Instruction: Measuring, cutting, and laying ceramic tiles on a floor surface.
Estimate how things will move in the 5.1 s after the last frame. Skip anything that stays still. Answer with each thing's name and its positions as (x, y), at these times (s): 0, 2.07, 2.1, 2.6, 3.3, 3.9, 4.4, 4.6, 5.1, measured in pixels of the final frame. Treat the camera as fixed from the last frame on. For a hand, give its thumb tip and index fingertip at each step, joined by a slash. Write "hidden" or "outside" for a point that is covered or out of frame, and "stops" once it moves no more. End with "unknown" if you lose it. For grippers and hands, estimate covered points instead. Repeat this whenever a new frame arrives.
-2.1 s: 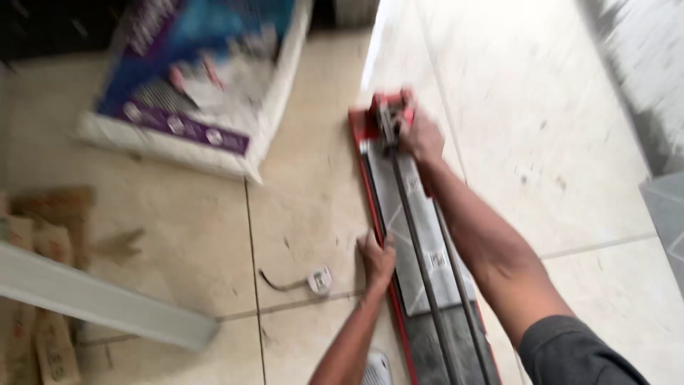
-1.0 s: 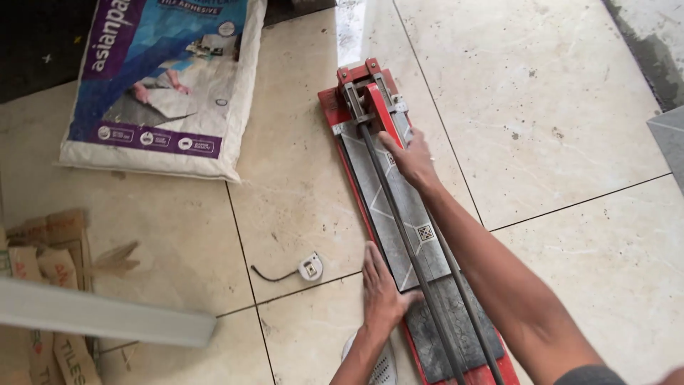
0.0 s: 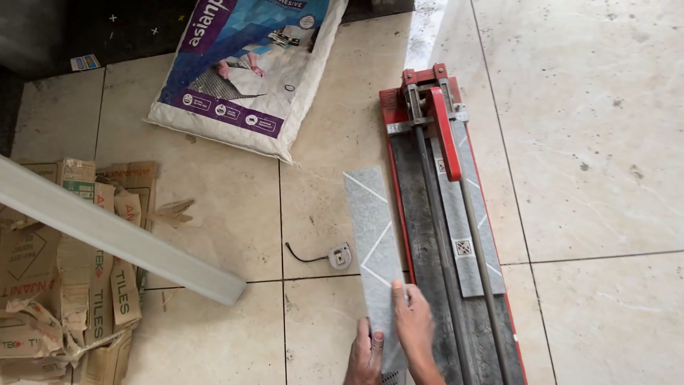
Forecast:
narrow gray tile strip with white zigzag lines: (376, 262) outside outside outside outside outside outside outside outside
small tape measure with black strap: (340, 257) outside outside outside outside outside hidden hidden hidden
left hand: (370, 327)/(370, 316) outside outside outside outside outside outside outside outside

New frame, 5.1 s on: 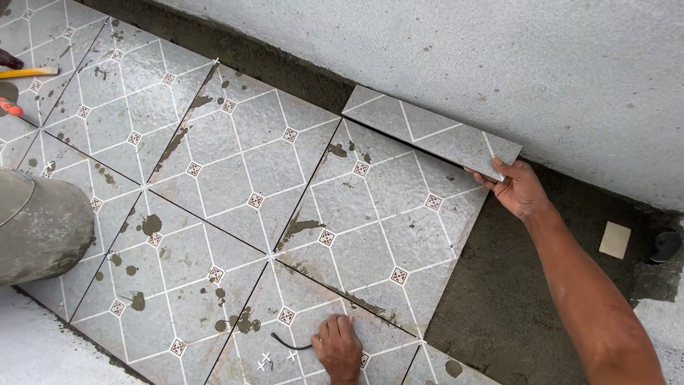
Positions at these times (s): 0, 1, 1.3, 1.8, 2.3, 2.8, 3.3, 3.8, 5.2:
right hand: (496, 157)/(486, 155) (493, 161)/(497, 170) (492, 165)/(499, 168) (467, 164)/(477, 153) (426, 154)/(430, 131) (433, 150)/(430, 127) (412, 150)/(426, 122) (414, 145)/(424, 119) (422, 147)/(433, 126)

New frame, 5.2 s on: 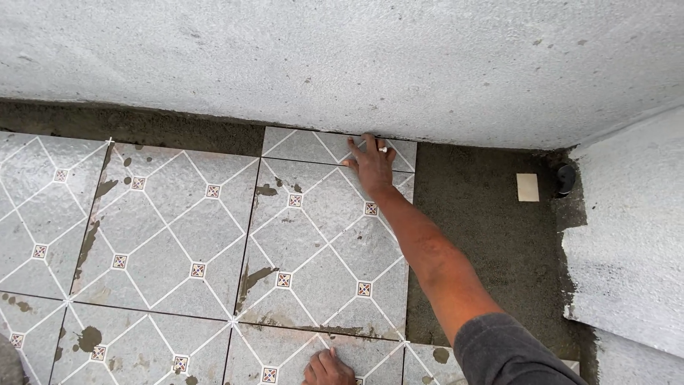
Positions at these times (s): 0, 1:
right hand: (346, 165)/(349, 142) (479, 369)/(469, 356)

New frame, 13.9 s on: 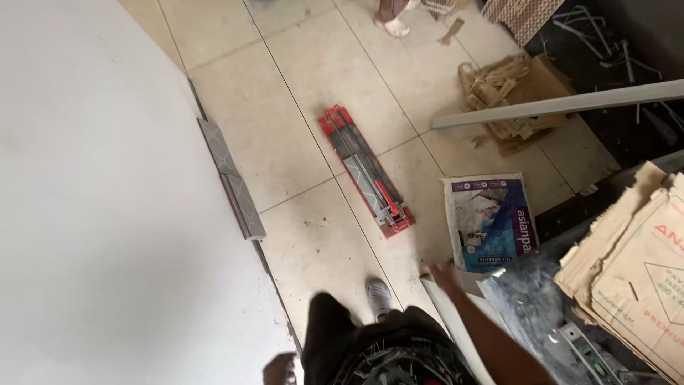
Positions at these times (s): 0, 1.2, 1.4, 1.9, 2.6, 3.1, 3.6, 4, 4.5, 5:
gray tile strip with two square motifs: (366, 188) (366, 188) (366, 188) (366, 188) (366, 188) (375, 180) (378, 188) (342, 176) (294, 174) (287, 189)
small tape measure with black strap: hidden hidden hidden outside hidden hidden hidden (323, 143) hidden hidden
left hand: (283, 348)/(290, 347) outside outside outside (264, 65)/(268, 65) (349, 156)/(362, 156) (357, 165)/(369, 162) (321, 153)/(323, 154) (274, 142)/(293, 147) (308, 124)/(310, 124)
right hand: (428, 266)/(429, 272) (321, 89)/(321, 94) (311, 68)/(311, 77) (225, 13)/(228, 20) (246, 82)/(248, 83) (296, 116)/(297, 118) (305, 130)/(305, 134) (315, 160)/(318, 166) (289, 163)/(289, 162) (285, 177)/(282, 176)

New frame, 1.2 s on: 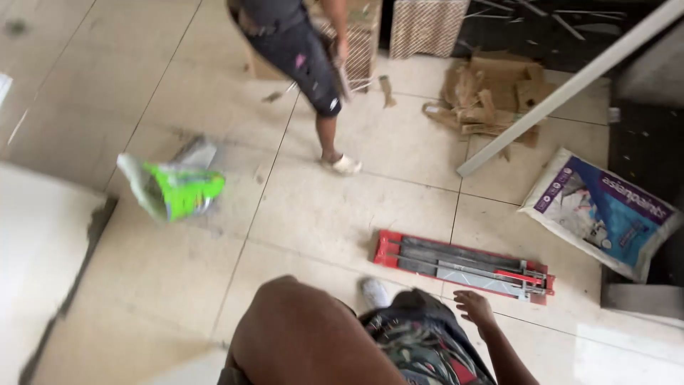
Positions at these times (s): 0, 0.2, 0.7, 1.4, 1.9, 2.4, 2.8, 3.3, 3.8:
gray tile strip with two square motifs: (478, 281) (478, 281) (478, 281) (478, 281) (477, 270) (483, 272) (455, 298) (411, 338) (409, 351)
small tape measure with black strap: hidden hidden (323, 287) hidden hidden hidden (416, 291) hidden hidden
left hand: outside (495, 277)/(506, 264) (322, 295)/(332, 295) (332, 300)/(332, 294) (439, 274)/(452, 266) (453, 274)/(459, 263) (430, 305)/(425, 300) (377, 336)/(392, 320) (377, 283)/(377, 281)
right hand: (459, 297)/(454, 297) (440, 294)/(436, 295) (323, 338)/(324, 337) (320, 326)/(322, 324) (381, 299)/(381, 299) (393, 299)/(393, 299) (437, 319)/(435, 316) (407, 338)/(402, 336) (409, 350)/(400, 349)

